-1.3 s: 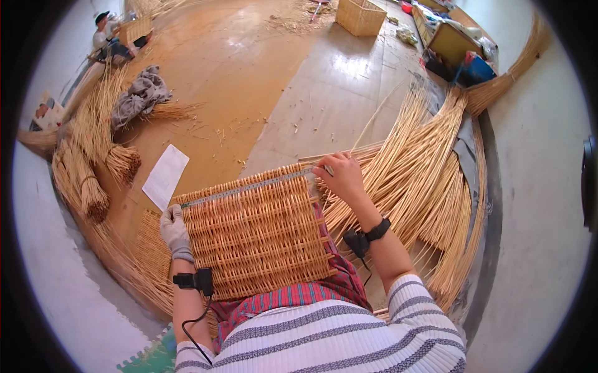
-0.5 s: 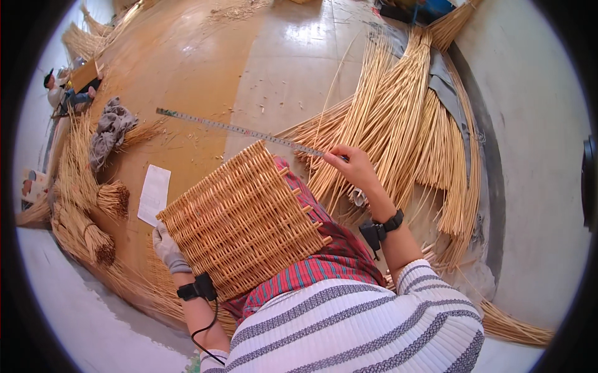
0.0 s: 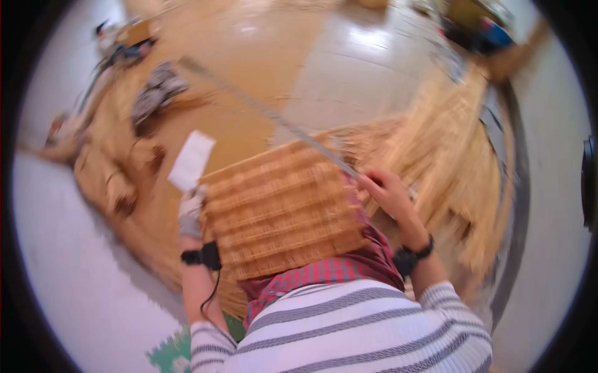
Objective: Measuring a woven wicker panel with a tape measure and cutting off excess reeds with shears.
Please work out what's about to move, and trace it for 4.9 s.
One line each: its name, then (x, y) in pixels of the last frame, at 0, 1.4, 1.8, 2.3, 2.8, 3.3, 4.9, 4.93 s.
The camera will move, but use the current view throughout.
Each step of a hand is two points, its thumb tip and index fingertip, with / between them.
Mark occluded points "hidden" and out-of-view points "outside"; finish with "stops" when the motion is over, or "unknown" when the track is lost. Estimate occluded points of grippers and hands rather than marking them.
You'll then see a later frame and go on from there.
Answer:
large woven wicker panel: (278, 213) (285, 199) (278, 200) (285, 204) (289, 202) (286, 208) stops
blue tape measure: (276, 118) (240, 163) (245, 213) (297, 44) (274, 95) (272, 168) (281, 195) (285, 199)
left hand: (204, 184)/(208, 186) (203, 251)/(191, 233) (273, 255)/(279, 238) (234, 263)/(236, 258) (256, 248)/(263, 244) (223, 284)/(222, 285) (208, 223)/(210, 212) (210, 228)/(212, 217)
right hand: (359, 181)/(360, 187) (304, 218)/(305, 225) (291, 220)/(291, 222) (357, 127)/(356, 135) (352, 145)/(351, 149) (347, 151)/(349, 146) (362, 175)/(363, 169) (364, 180)/(365, 175)

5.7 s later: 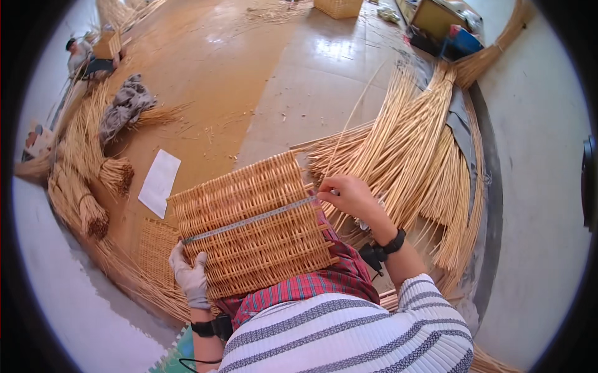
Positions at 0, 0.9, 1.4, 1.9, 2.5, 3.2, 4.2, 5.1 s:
large woven wicker panel: (252, 227) (251, 222) (245, 227) (249, 225) (254, 225) (253, 226) (238, 205) (239, 208)
blue tape measure: (252, 219) (226, 220) (221, 221) (246, 181) (246, 178) (248, 221) (236, 195) (255, 247)
left hand: (204, 253)/(181, 242) (194, 249)/(200, 249) (146, 234)/(145, 235) (184, 220)/(158, 212) (198, 215)/(176, 200) (177, 246)/(177, 238) (175, 231)/(169, 218) (180, 280)/(187, 273)
right hand: (321, 196)/(325, 191) (294, 234)/(296, 235) (301, 218)/(305, 218) (315, 164)/(319, 161) (311, 158)/(315, 154) (325, 200)/(327, 196) (300, 170)/(297, 167) (330, 219)/(330, 212)

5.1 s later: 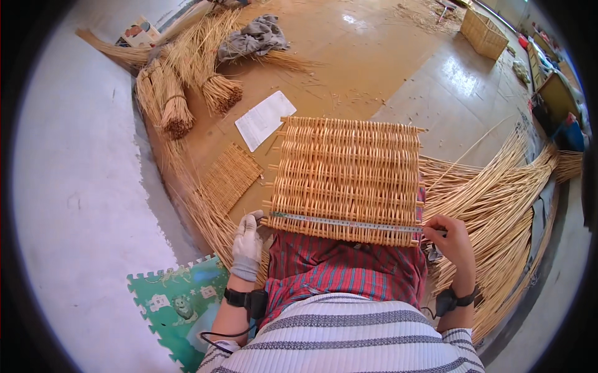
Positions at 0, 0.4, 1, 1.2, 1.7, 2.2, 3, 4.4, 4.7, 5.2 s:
large woven wicker panel: (348, 180) (348, 176) (352, 176) (351, 178) (379, 179) (382, 178) (379, 185) (388, 179) (388, 179) (373, 168)
blue tape measure: (349, 224) (355, 227) (356, 229) (351, 227) (321, 183) (319, 208) (319, 203) hidden (416, 344) (416, 344)
red-handled shears: hidden hidden hidden hidden hidden hidden hidden (383, 277) (393, 275) (418, 257)
left hand: (250, 216)/(260, 213) (266, 211)/(268, 206) (270, 209)/(271, 207) (270, 214)/(272, 210) (322, 247)/(326, 244) (323, 247)/(327, 251) (323, 242)/(328, 245) (232, 313)/(232, 320) (240, 309)/(234, 310) (289, 232)/(271, 231)
right hand: (427, 233)/(429, 227) (419, 232)/(420, 229) (419, 242)/(418, 236) (421, 244)/(420, 239) (346, 239)/(343, 242) (330, 259)/(329, 262) (326, 264)/(318, 272) (380, 285)/(383, 286) (395, 279)/(397, 281) (421, 257)/(419, 254)

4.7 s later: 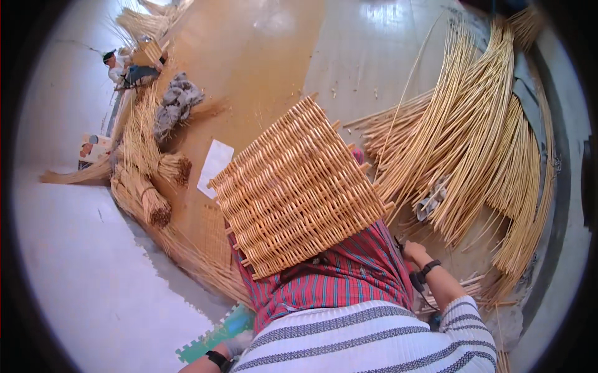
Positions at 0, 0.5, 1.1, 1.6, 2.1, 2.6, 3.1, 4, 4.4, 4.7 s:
large woven wicker panel: (297, 189) (278, 188) (250, 206) (274, 187) (283, 213) (276, 224) (272, 223) (270, 224) (277, 225) (270, 226)
red-handled shears: (401, 246) (393, 232) (410, 180) (368, 141) (327, 142) (218, 229) (217, 231) (381, 198) (385, 232) (371, 226)
wavy pale reed piece: hidden hidden hidden hidden (210, 237) (181, 222) (172, 230) hidden hidden hidden
left hand: (265, 345)/(263, 347) (253, 273)/(244, 277) (233, 267)/(231, 275) (228, 267)/(229, 262) (202, 246)/(223, 246) (187, 223)/(191, 220) (183, 232)/(185, 228) (205, 239)/(186, 229) (229, 215)/(212, 203) (240, 220)/(221, 204)
right hand: (404, 249)/(408, 249) (394, 233)/(397, 227) (405, 186)/(404, 185) (361, 167)/(358, 151) (313, 175)/(319, 145) (234, 232)/(212, 215) (232, 231)/(206, 217) (373, 208)/(370, 209) (374, 245)/(380, 231) (362, 241)/(366, 218)

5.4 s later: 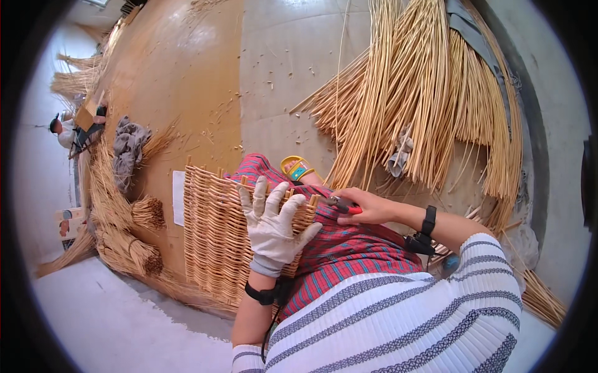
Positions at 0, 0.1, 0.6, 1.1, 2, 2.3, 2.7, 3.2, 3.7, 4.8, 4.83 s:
large woven wicker panel: (237, 238) (236, 238) (237, 238) (237, 237) (236, 237) (236, 231) (237, 230) (237, 230) (240, 229) (228, 237) (215, 242)
red-handled shears: (342, 205) (340, 206) (340, 203) (322, 200) (309, 170) (288, 182) (280, 171) (268, 159) (251, 164) (278, 153) (286, 150)
left hand: (317, 223)/(300, 199) (317, 223)/(299, 198) (309, 218)/(275, 188) (270, 206)/(250, 186) (255, 215)/(223, 205) (258, 215)/(227, 205) (260, 215)/(226, 207) (260, 213)/(237, 201) (260, 211)/(247, 196) (299, 213)/(284, 187) (284, 206)/(268, 182)
right hand: (340, 224)/(330, 200) (337, 224)/(327, 200) (339, 215)/(335, 193) (323, 218)/(316, 193) (310, 189)/(315, 172) (294, 195)/(282, 174) (283, 185)/(277, 164) (272, 174)/(273, 158) (254, 178)/(253, 160) (275, 165)/(291, 151) (282, 166)/(299, 154)

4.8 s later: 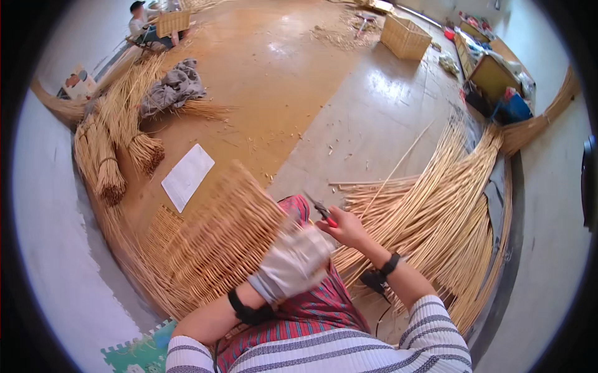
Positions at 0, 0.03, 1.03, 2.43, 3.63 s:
large woven wicker panel: (229, 242) (216, 237) (226, 236) (226, 249) (242, 239)
red-handled shears: (323, 213) (331, 216) (306, 243) (310, 253) (324, 240)
left hand: (322, 270)/(328, 245) (316, 258)/(320, 232) (290, 229)/(285, 208) (216, 184)/(204, 161) (321, 262)/(320, 226)
right hand: (317, 220)/(332, 218) (323, 225)/(336, 225) (298, 257)/(314, 249) (299, 262)/(311, 260) (311, 255)/(312, 262)

